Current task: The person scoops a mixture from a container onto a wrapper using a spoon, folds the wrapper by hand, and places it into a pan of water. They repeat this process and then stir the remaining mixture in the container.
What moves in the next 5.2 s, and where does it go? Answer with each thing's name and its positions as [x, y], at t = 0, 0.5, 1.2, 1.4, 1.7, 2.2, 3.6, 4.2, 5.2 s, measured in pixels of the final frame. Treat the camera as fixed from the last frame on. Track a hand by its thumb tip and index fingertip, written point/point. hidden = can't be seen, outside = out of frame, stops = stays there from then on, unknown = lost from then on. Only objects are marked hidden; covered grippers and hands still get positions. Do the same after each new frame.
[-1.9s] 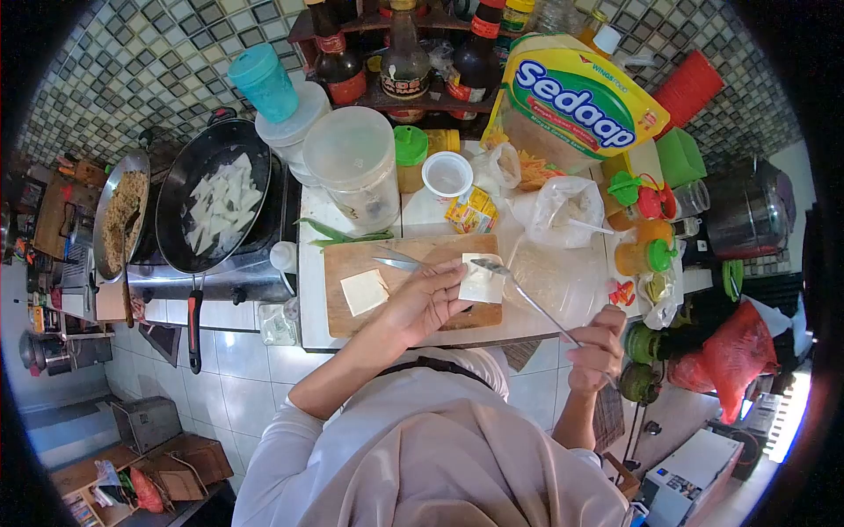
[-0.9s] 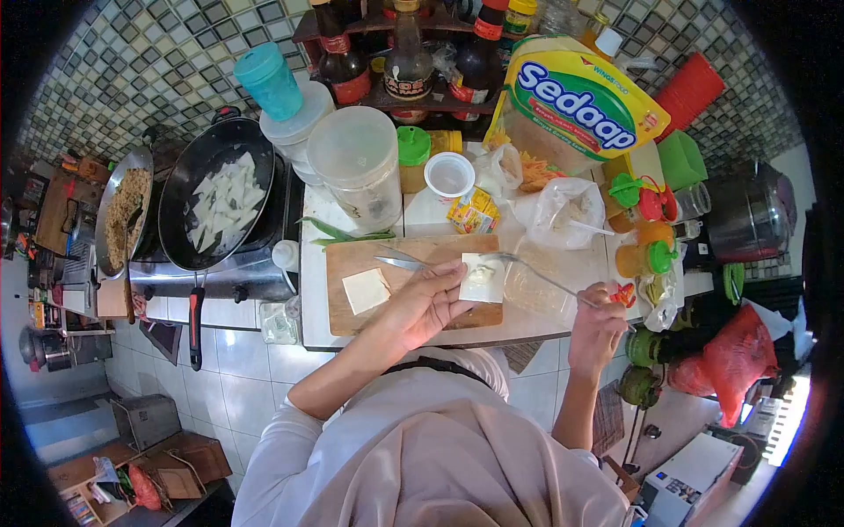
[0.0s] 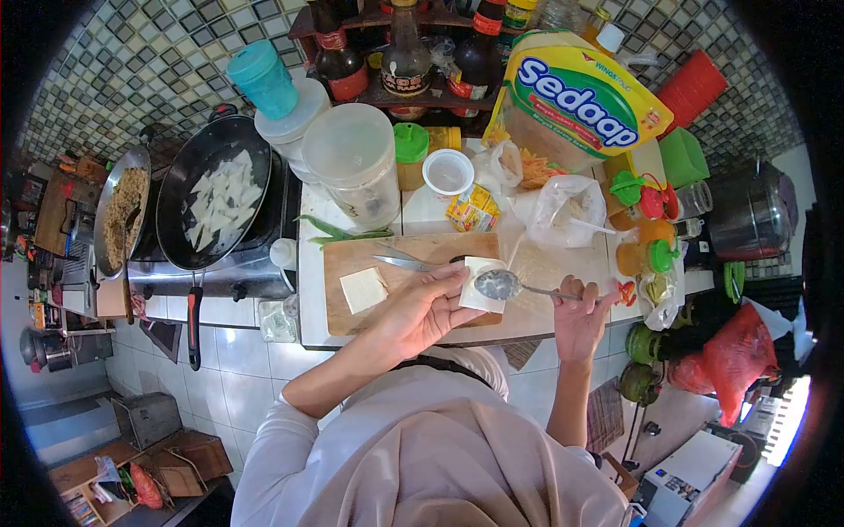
long metal spoon: [541, 291] [538, 292] [552, 290] [583, 273] [556, 293] [557, 284] stops
square dumpling wrapper: [484, 285] [482, 287] [485, 285] [460, 258] [455, 259] [462, 268] [478, 290] stops
left hand: [461, 271]/[478, 267] [464, 271]/[482, 268] [465, 268]/[483, 265] [441, 249]/[461, 244] [432, 247]/[455, 244] [432, 252]/[458, 250] [447, 272]/[473, 268] [446, 280]/[472, 269] [464, 302]/[474, 275]
right hand: [619, 295]/[587, 314] [611, 291]/[580, 312] [610, 296]/[587, 315] [637, 305]/[613, 310] [609, 292]/[588, 296] [576, 286]/[600, 272] [506, 305]/[508, 295] [487, 318]/[486, 312] [486, 288]/[495, 280]

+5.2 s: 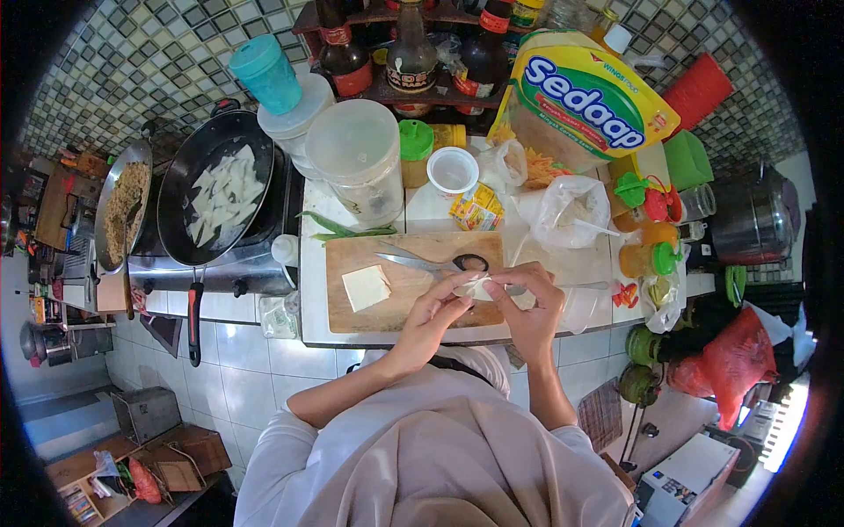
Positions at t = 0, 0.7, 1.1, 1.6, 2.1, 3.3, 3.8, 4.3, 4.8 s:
square dumpling wrapper: [477, 289] [478, 298] [474, 308] [477, 287] [482, 291] [475, 334] [475, 342] [476, 344] [461, 313]
left hand: [467, 301]/[478, 274] [468, 295]/[462, 254] [460, 287]/[452, 251] [476, 305]/[472, 266] [475, 316]/[470, 271] [456, 319]/[470, 314] [458, 324]/[464, 326] [461, 315]/[469, 313] [460, 346]/[458, 299]
right hand: [489, 287]/[499, 279] [489, 294]/[504, 260] [486, 300]/[499, 264] [491, 294]/[512, 259] [498, 294]/[520, 259] [484, 330]/[487, 324] [483, 336]/[490, 339] [486, 339]/[492, 337] [479, 319]/[482, 311]

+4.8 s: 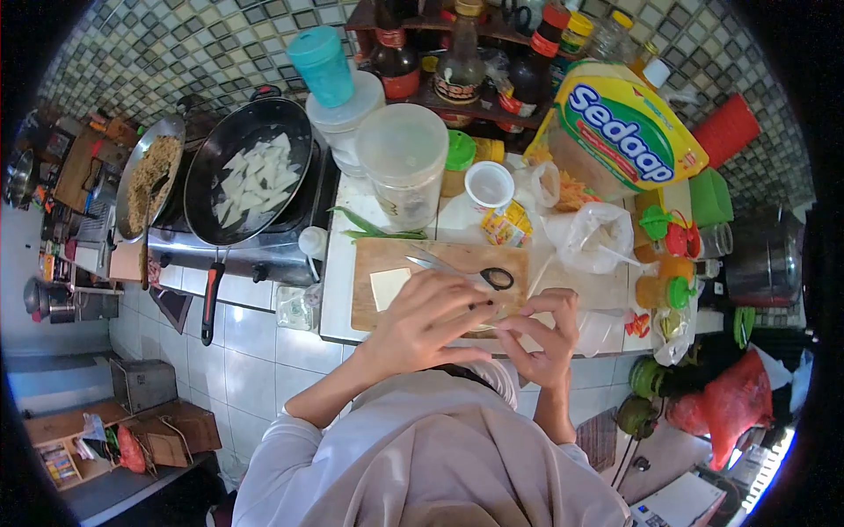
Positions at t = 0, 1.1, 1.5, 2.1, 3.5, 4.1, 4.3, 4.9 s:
long metal spoon: [580, 311] [580, 311] [580, 311] [580, 311] [580, 311] [506, 279] [497, 287] [542, 302]
square dumpling wrapper: [489, 324] [234, 177] hidden hidden hidden hidden hidden hidden
clear rectangular plastic container: [578, 302] [578, 302] [578, 302] [578, 302] [585, 310] [482, 283] [465, 273] [478, 271]
left hand: [483, 356]/[490, 310] [241, 178]/[234, 176] [255, 196]/[254, 192] [381, 249]/[370, 264] [441, 279]/[441, 269] [415, 262]/[444, 252] [389, 260]/[428, 248] [393, 268]/[418, 238]
right hand: [504, 332]/[509, 324] [537, 312]/[544, 297] [569, 313]/[578, 298] [609, 312]/[623, 302] [621, 318]/[627, 314] [550, 245]/[565, 235] [548, 255]/[566, 251] [538, 349]/[543, 317]

